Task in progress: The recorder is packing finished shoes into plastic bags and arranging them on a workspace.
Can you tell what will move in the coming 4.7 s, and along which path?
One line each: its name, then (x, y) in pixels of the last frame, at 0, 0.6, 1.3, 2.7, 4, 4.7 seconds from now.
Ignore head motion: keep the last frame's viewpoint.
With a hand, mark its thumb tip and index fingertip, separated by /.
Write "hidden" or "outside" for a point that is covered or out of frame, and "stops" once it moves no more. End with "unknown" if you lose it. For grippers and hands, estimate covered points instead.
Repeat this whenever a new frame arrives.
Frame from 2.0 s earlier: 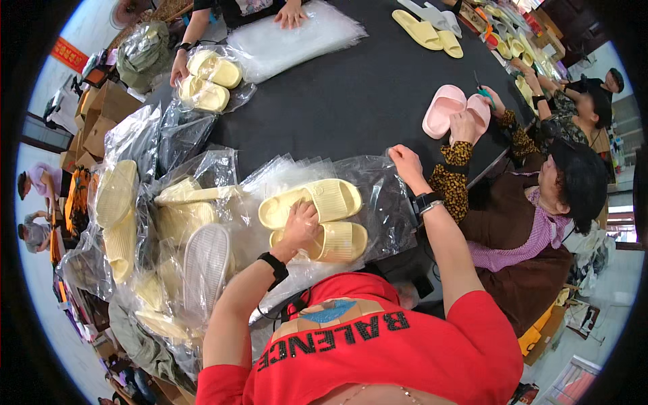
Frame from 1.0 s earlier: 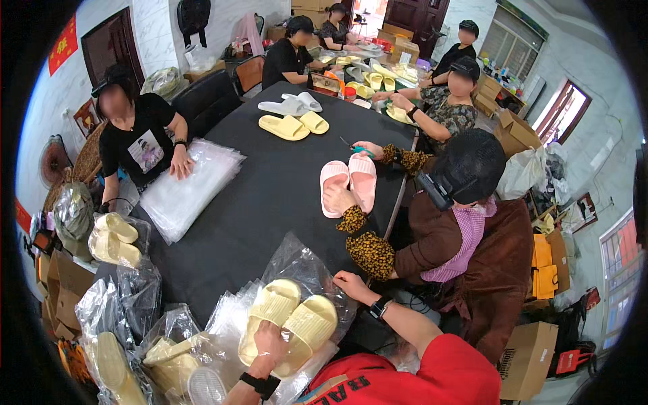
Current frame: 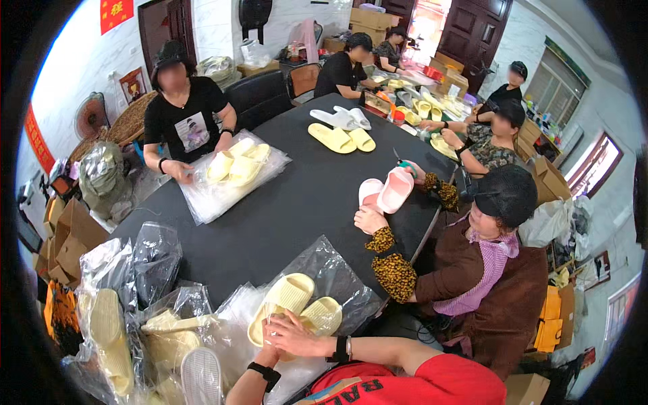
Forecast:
pair of pale yellow slippers: (297, 313) (296, 309) (304, 316) (295, 316) (287, 298) (274, 305)
clear plastic bag: (319, 294) (319, 294) (319, 294) (297, 303) (303, 298) (309, 282)
left hand: (292, 328)/(285, 321) (285, 318)/(273, 316) (279, 325)/(267, 329) (302, 322)/(296, 308) (294, 304)/(290, 294) (276, 313)/(274, 301)
right hand: (278, 345)/(267, 336) (276, 339)/(271, 331) (270, 353)/(264, 347) (330, 306)/(330, 287) (356, 285)/(359, 286) (364, 278)/(367, 281)

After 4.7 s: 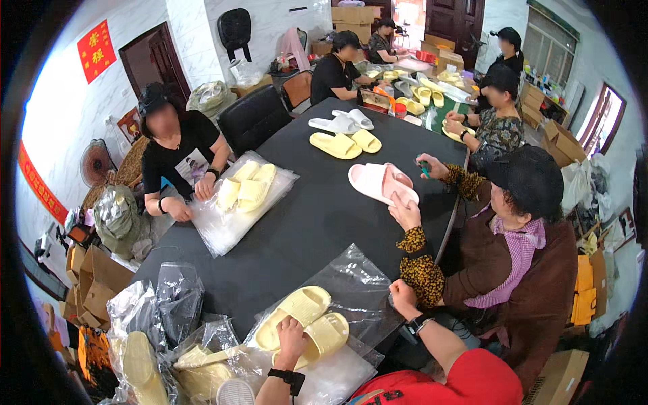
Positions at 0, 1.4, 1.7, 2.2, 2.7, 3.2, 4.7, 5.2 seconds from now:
pair of pale yellow slippers: (303, 327) (219, 291) (323, 291) (328, 313) (275, 314) (348, 287) (340, 209) (340, 209)
clear plastic bag: (334, 301) (347, 301) (376, 324) (344, 307) (337, 302) (330, 299) (332, 314) (334, 320)
left hand: (305, 334)/(302, 323) (210, 297)/(201, 278) (326, 304)/(327, 290) (328, 318)/(325, 309) (271, 319)/(266, 311) (349, 294)/(348, 284) (304, 382)/(286, 371) (303, 394)/(298, 384)
right hand: (391, 287)/(394, 289) (330, 344)/(325, 328) (327, 355)/(321, 336) (381, 343)/(378, 326) (377, 325)/(374, 305) (381, 327)/(382, 309) (382, 300)/(386, 278) (385, 303)/(383, 291)

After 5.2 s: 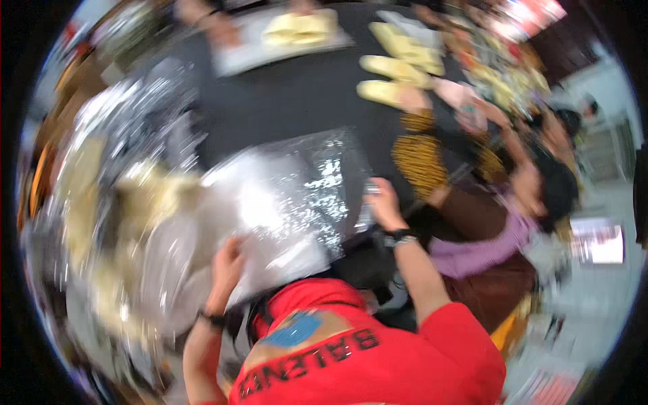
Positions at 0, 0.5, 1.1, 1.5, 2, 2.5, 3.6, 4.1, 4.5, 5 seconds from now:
clear plastic bag: (319, 182) (318, 177) (281, 195) (273, 190) (259, 220) (254, 221) hidden hidden hidden hidden
stack of clear plastic bags: (258, 218) (258, 218) (258, 218) (250, 223) (250, 226) (249, 223) (252, 221) (244, 227) stops
pair of light gray slippers: (174, 268) (174, 268) (141, 263) (147, 265) stops
clear plastic bag: (174, 264) (174, 264) (139, 267) stops
left hand: (243, 255)/(243, 240) (226, 307)/(225, 292) (198, 280)/(190, 263) (196, 242)/(206, 239) (212, 249)/(201, 233) (226, 296)/(223, 287) (233, 237)/(210, 210) (227, 243)/(207, 220) (225, 243)/(208, 223) (226, 245)/(212, 226)
right hand: (368, 197)/(372, 184) (339, 200)/(339, 188) (347, 168)/(335, 152) (330, 209)/(322, 200) (330, 216)/(320, 205) (322, 215)/(317, 202) (302, 210)/(303, 201) (282, 229)/(287, 219) (281, 226)/(299, 209) (279, 227)/(288, 217)

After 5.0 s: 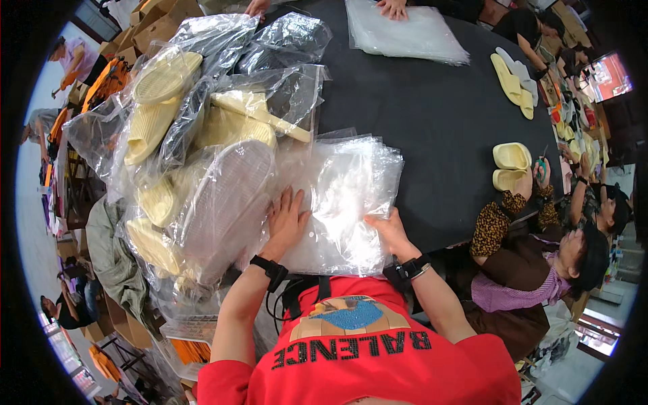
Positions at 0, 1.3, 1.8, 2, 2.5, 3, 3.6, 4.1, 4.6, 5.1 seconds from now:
stack of clear plastic bags: (326, 205) (369, 203) (372, 201) (374, 199) (373, 196) (372, 204) (369, 208) (360, 209) (362, 201) (362, 201)
left hand: (307, 214)/(300, 192) (288, 172)/(290, 164) (338, 229)/(340, 204) (339, 235)/(345, 207) (339, 268)/(358, 239) (370, 167)/(368, 136) (352, 177)/(339, 153) (344, 172)/(331, 163) (342, 252)/(361, 220) (324, 271)/(339, 239)
right hand: (368, 215)/(375, 209) (428, 211)/(425, 202) (429, 212)/(431, 201) (432, 210)/(455, 195) (393, 255)/(397, 220) (417, 228)/(438, 202) (418, 221)/(435, 193) (413, 213)/(424, 185) (382, 262)/(370, 239) (377, 256)/(366, 237)

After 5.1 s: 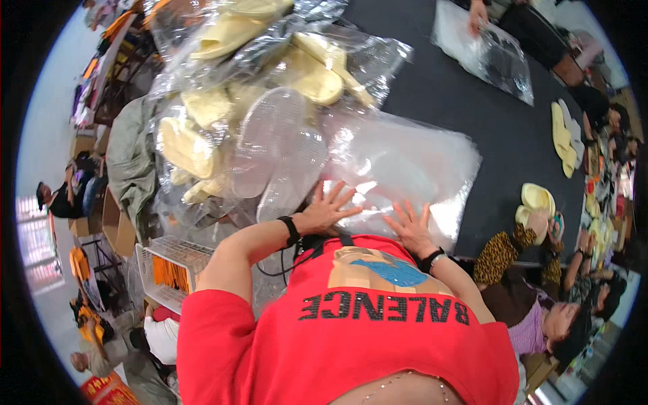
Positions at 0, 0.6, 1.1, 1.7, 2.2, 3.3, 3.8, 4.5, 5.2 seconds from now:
pair of light gray slippers: (278, 152) (282, 156) (277, 145) (277, 150) (341, 173) (407, 175) (415, 174) (418, 181) (402, 176)
clear plastic bag: (273, 155) (278, 159) (267, 144) (284, 143) (351, 170) (402, 175) (414, 176) (417, 183) (414, 182)
left hand: (334, 234)/(361, 208) (269, 134)/(251, 104) (223, 76)/(219, 64) (266, 116)/(253, 78) (360, 190)/(378, 155) (350, 156)/(349, 136) (351, 139)/(353, 124) (392, 185)/(401, 175) (379, 180)/(388, 173)
right hand: (388, 240)/(385, 217) (382, 215)/(380, 197) (343, 198)/(338, 182) (325, 197)/(319, 184) (348, 172)/(325, 178) (452, 219)/(455, 214) (445, 237)/(461, 224) (437, 231)/(445, 217) (447, 232)/(456, 225)

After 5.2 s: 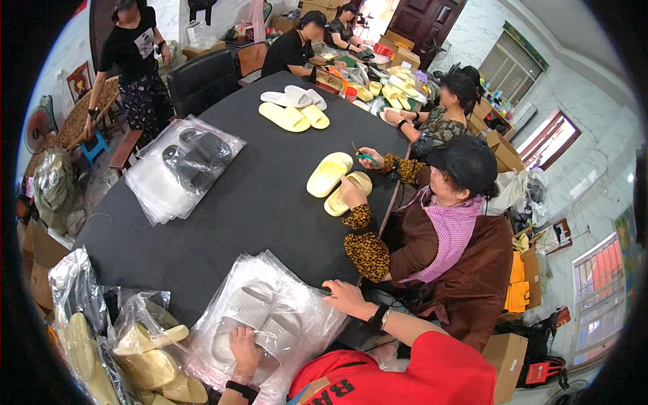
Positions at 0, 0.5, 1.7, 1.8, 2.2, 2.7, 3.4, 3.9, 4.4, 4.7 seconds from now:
pair of light gray slippers: (258, 326) (255, 329) (264, 324) (262, 326) (250, 327) (253, 333) (254, 340) (242, 360) outside outside
clear plastic bag: (265, 324) (262, 328) (267, 325) (267, 325) (267, 325) (264, 328) (264, 328) (260, 334) stops
left hand: (257, 344)/(253, 334) (260, 348)/(254, 336) (269, 347)/(266, 337) (269, 345)/(264, 335) (256, 338)/(250, 326) (257, 346)/(248, 328) (259, 361)/(245, 344) (240, 365)/(225, 354) (233, 393)/(220, 374) outside/(210, 401)
right hand: (325, 300)/(322, 288) (311, 352)/(283, 330) (243, 372)/(239, 369) (241, 374)/(237, 371) (260, 346)/(244, 332) (288, 314)/(277, 297) (309, 319)/(301, 301) (277, 308)/(266, 292) (270, 327)/(255, 313) (281, 357)/(262, 344)

